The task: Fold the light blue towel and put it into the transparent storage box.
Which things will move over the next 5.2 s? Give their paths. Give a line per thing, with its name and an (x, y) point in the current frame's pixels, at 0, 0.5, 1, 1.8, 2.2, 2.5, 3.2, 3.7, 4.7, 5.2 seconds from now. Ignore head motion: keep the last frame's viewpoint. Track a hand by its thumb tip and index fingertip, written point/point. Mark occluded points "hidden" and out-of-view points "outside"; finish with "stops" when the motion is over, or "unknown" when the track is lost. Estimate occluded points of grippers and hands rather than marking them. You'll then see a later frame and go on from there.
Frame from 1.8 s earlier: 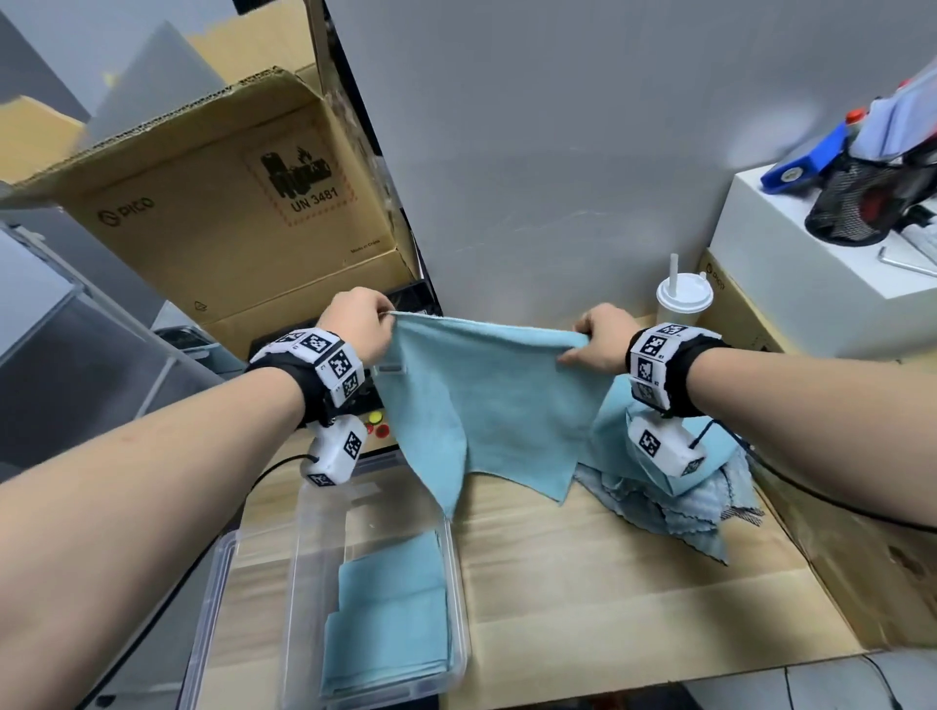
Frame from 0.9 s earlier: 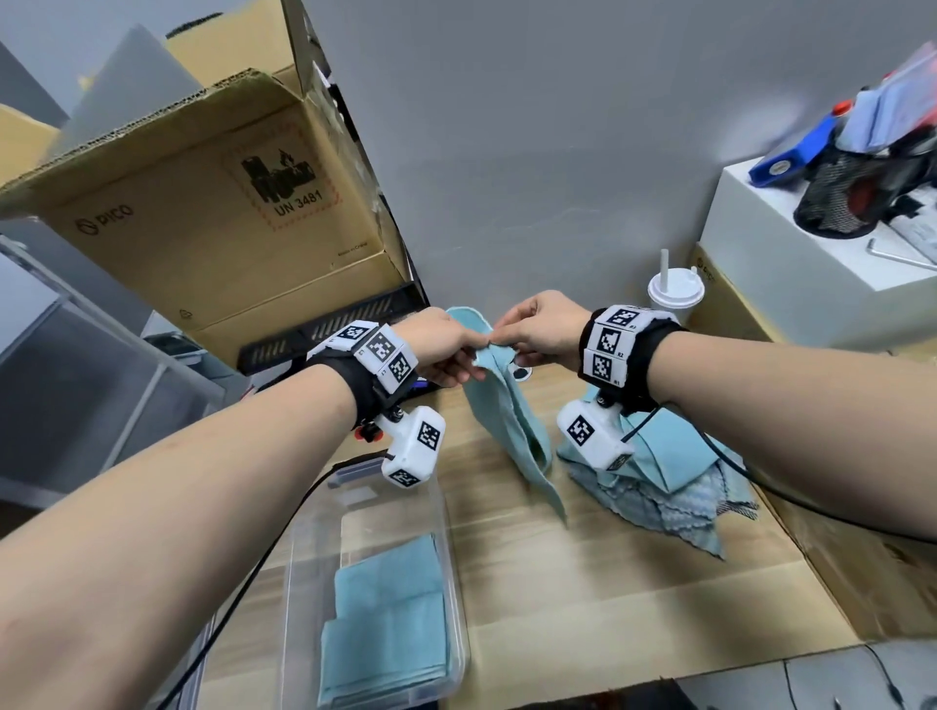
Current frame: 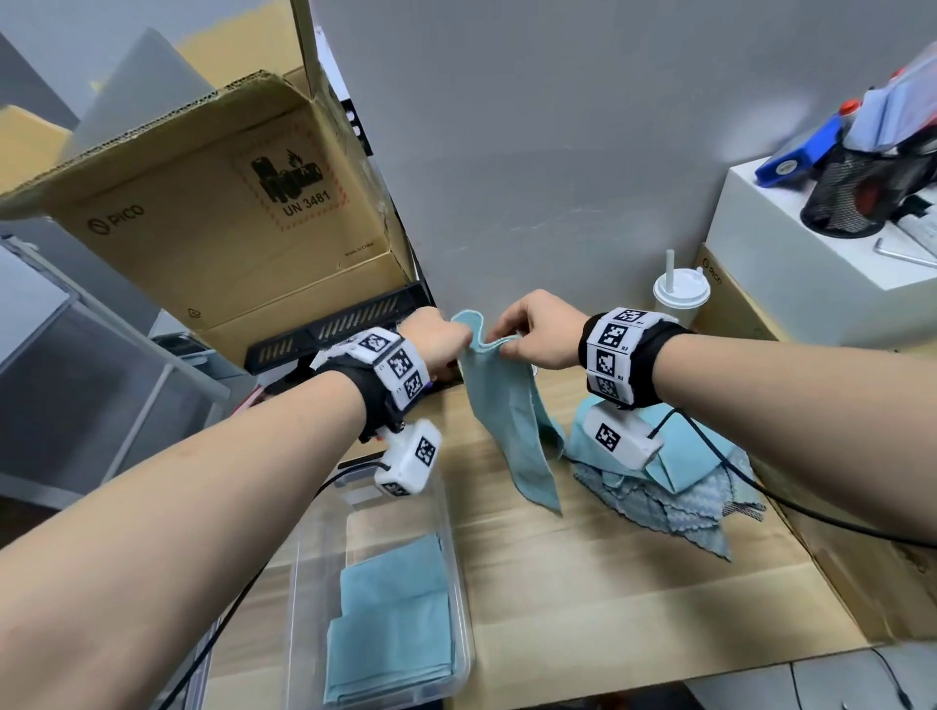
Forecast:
light blue towel: (509, 410) (500, 398) (480, 378) (483, 391) (533, 512) (536, 517) (536, 502) (533, 501) (527, 494) (536, 503)
left hand: (464, 341)/(462, 347) (435, 346)/(427, 363) (432, 340)/(415, 304) (439, 402)/(426, 399) (493, 568)/(490, 554) (477, 508)/(481, 514) (477, 466)/(477, 448) (502, 517)/(501, 501) (520, 568)/(513, 527) (525, 556)/(513, 531)
right hand: (502, 344)/(487, 345) (539, 324)/(532, 305) (532, 292)/(523, 295) (533, 346)/(531, 347) (589, 510)/(584, 507) (578, 479)/(573, 479) (551, 441)/(540, 435) (560, 502)/(545, 488) (576, 567)/(547, 522) (557, 508)/(556, 504)

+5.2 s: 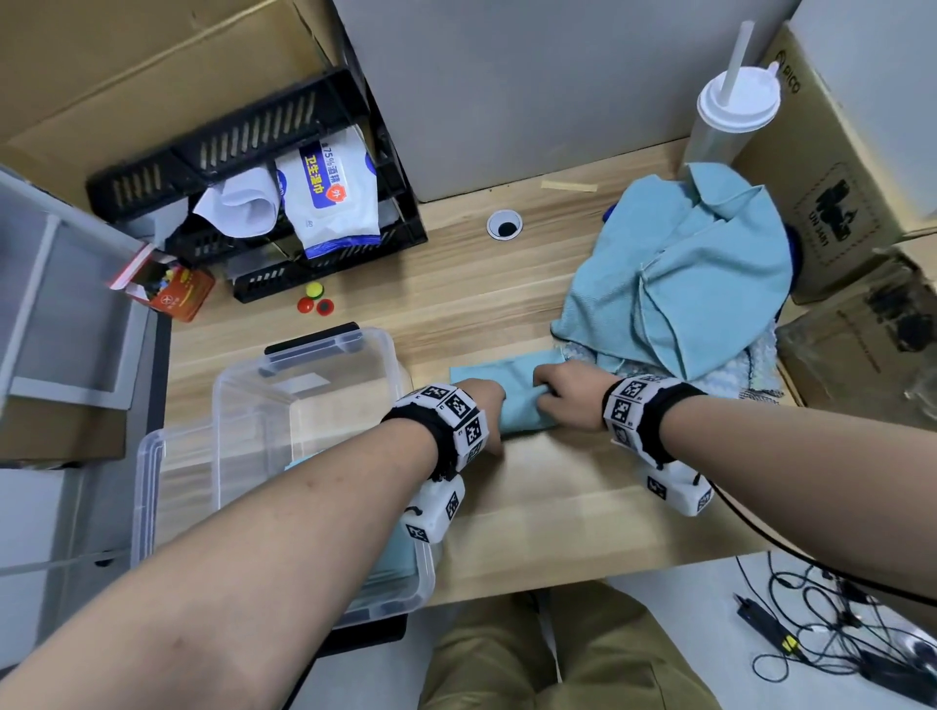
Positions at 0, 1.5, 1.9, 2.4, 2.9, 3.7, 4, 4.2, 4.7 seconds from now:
light blue towel: (517, 392) (508, 409) (515, 402) (314, 353) (326, 474) (340, 480) (342, 483) (347, 474) (347, 474)
light blue towel: (706, 275) (706, 275) (706, 275) (706, 275) (706, 275) (706, 275) (706, 275) (706, 275) (728, 221)
left hand: (501, 453)/(488, 423) (464, 377)/(466, 383) (459, 364)/(453, 369) (269, 325)/(246, 321) (289, 460)/(275, 420) (313, 490)/(309, 488) (322, 460)/(309, 454) (329, 432)/(341, 409) (463, 293)/(464, 294)
right hand: (542, 398)/(540, 393) (546, 401)/(539, 387) (541, 406)/(545, 390) (364, 339)/(350, 305) (365, 447)/(350, 432) (376, 473)/(373, 454) (342, 445)/(341, 431) (339, 421)/(329, 402) (608, 261)/(616, 239)

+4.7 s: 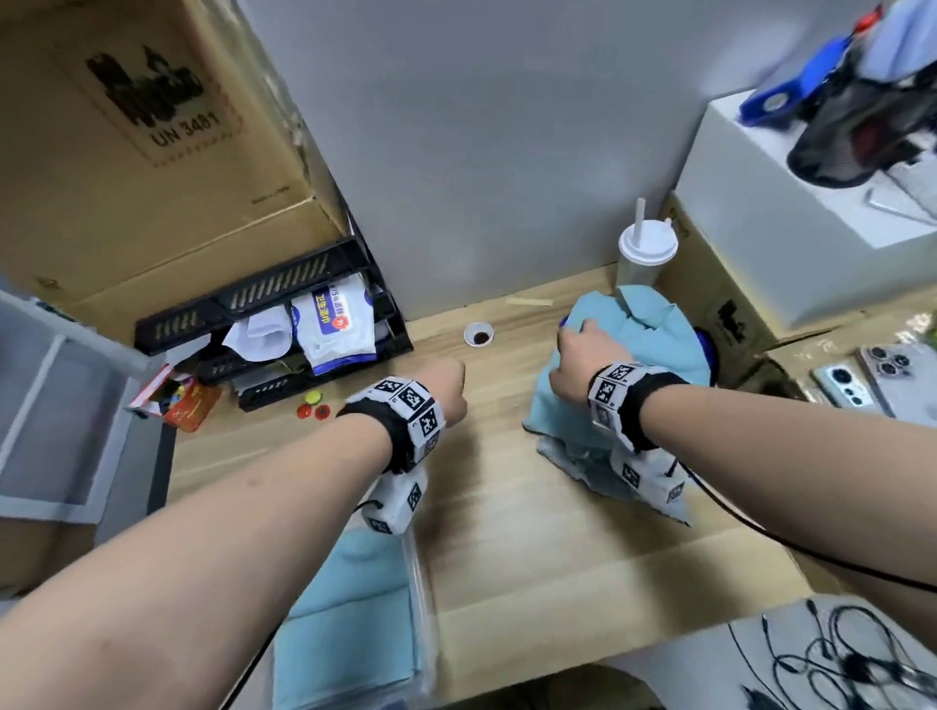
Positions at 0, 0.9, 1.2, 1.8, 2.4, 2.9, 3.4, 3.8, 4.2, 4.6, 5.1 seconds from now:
light blue towel: (651, 334) (544, 374) (486, 346) (453, 282) (436, 312) (442, 321) (475, 395) (479, 395) (480, 368) (503, 397) (440, 337)
left hand: (448, 400)/(449, 401) (476, 341)/(498, 293) (458, 296)/(461, 276) (319, 285)/(319, 305) (329, 280)/(305, 278) (297, 283)/(292, 294) (439, 287)/(447, 312) (452, 288)/(467, 311) (416, 295)/(433, 280) (442, 348)/(444, 342) (370, 265)/(372, 285)
right hand: (563, 370)/(567, 351) (492, 313)/(487, 292) (461, 240)/(452, 214) (523, 103)/(531, 79) (489, 221)/(507, 212) (525, 190)/(539, 185) (454, 292)/(458, 279) (448, 328)/(454, 313) (460, 293)/(456, 301) (490, 279)/(500, 289) (498, 244)/(500, 255)

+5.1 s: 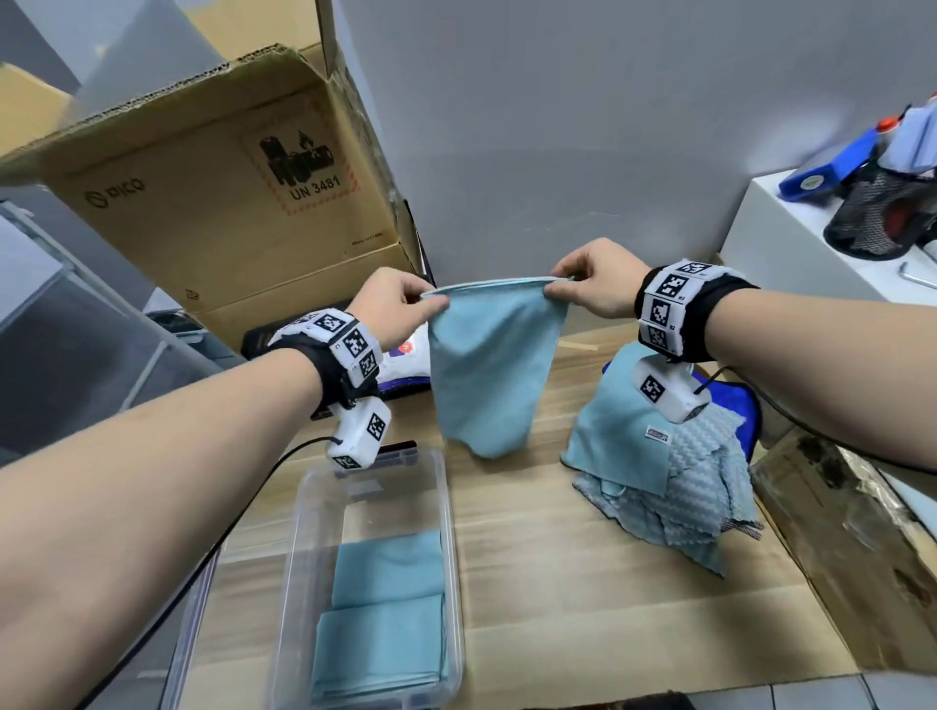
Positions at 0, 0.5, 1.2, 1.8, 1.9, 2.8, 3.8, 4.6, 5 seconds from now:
light blue towel: (493, 363) (490, 341) (538, 518) (539, 516) (539, 518) (522, 497) (543, 516) (559, 536) (471, 480)
left hand: (442, 299)/(442, 315) (432, 296)/(437, 306) (481, 568)/(477, 556) (472, 484)/(472, 477) (475, 473)/(479, 452) (524, 576)/(514, 551) (506, 496)/(504, 501) (520, 512)/(518, 515) (448, 442)/(437, 442)
right hand: (550, 290)/(551, 298) (539, 276)/(539, 281) (599, 522)/(594, 519) (555, 454)/(549, 456) (556, 455)/(547, 447) (575, 554)/(551, 529) (571, 501)/(561, 489) (570, 526)/(575, 518) (492, 466)/(494, 468)

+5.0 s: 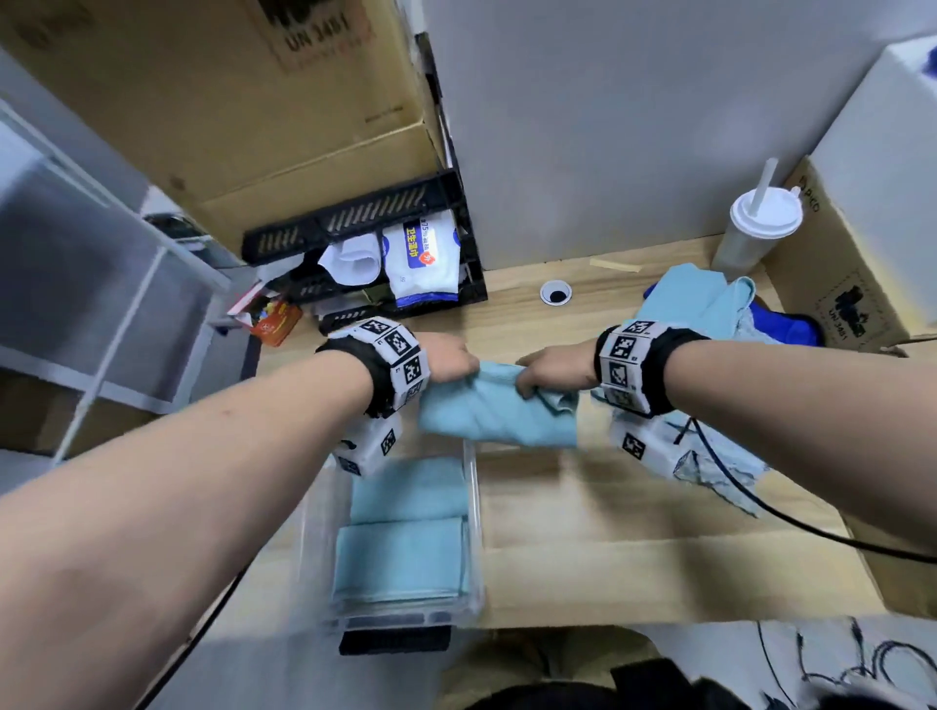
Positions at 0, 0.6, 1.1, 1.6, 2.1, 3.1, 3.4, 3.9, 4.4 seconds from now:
light blue towel: (498, 407) (395, 528) (401, 549) (403, 538) (396, 553) stops
light blue towel: (691, 300) (691, 300) (691, 300) (691, 300) (678, 318) (628, 333) (586, 334) (560, 337) (549, 313)
left hand: (473, 365)/(459, 364) (339, 515)/(352, 506) (347, 533)/(358, 525) (364, 494)/(357, 484) (517, 375)/(508, 374) (545, 306)/(573, 264) (548, 270)/(588, 221) (540, 300)/(527, 308) (475, 270)/(440, 286)
right hand: (522, 393)/(523, 395) (425, 519)/(408, 489) (436, 540)/(421, 529) (443, 489)/(431, 479) (656, 377)/(659, 355) (620, 289)/(593, 275) (620, 271)/(582, 254) (614, 231)/(606, 233) (671, 209)/(671, 231)

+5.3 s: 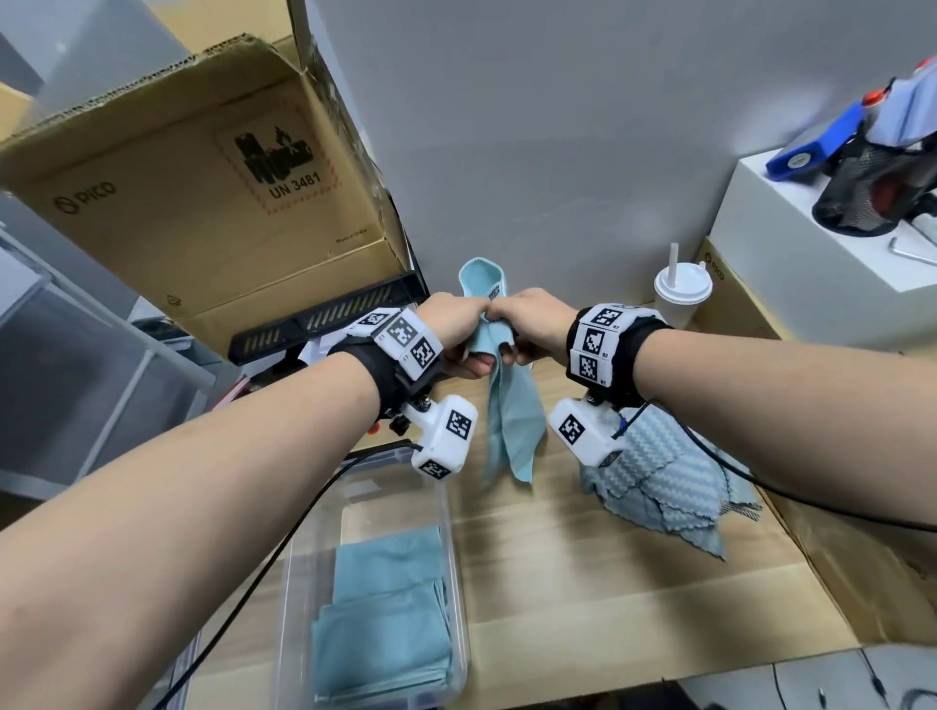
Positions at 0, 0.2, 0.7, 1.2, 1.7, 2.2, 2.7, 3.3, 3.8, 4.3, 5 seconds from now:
light blue towel: (508, 388) (513, 398) (526, 399) (542, 388) (487, 350) (490, 353) (489, 341) (542, 517) (540, 486) (541, 485) (533, 475)
left hand: (486, 313)/(487, 341) (492, 293)/(501, 362) (483, 347)/(474, 330) (478, 377)/(464, 389) (427, 313)/(415, 296) (423, 292)/(435, 301) (432, 328)/(436, 336) (485, 529)/(488, 529) (485, 452)/(486, 453) (488, 465)/(491, 455) (525, 559)/(514, 526)
right hand: (488, 316)/(488, 335) (473, 327)/(488, 342) (519, 363)/(516, 369) (549, 308)/(555, 318) (534, 289)/(538, 289) (540, 272)/(536, 274) (547, 300)/(547, 301) (596, 499)/(597, 493) (574, 446)/(577, 444) (561, 449)/(557, 430) (570, 522)/(560, 509)

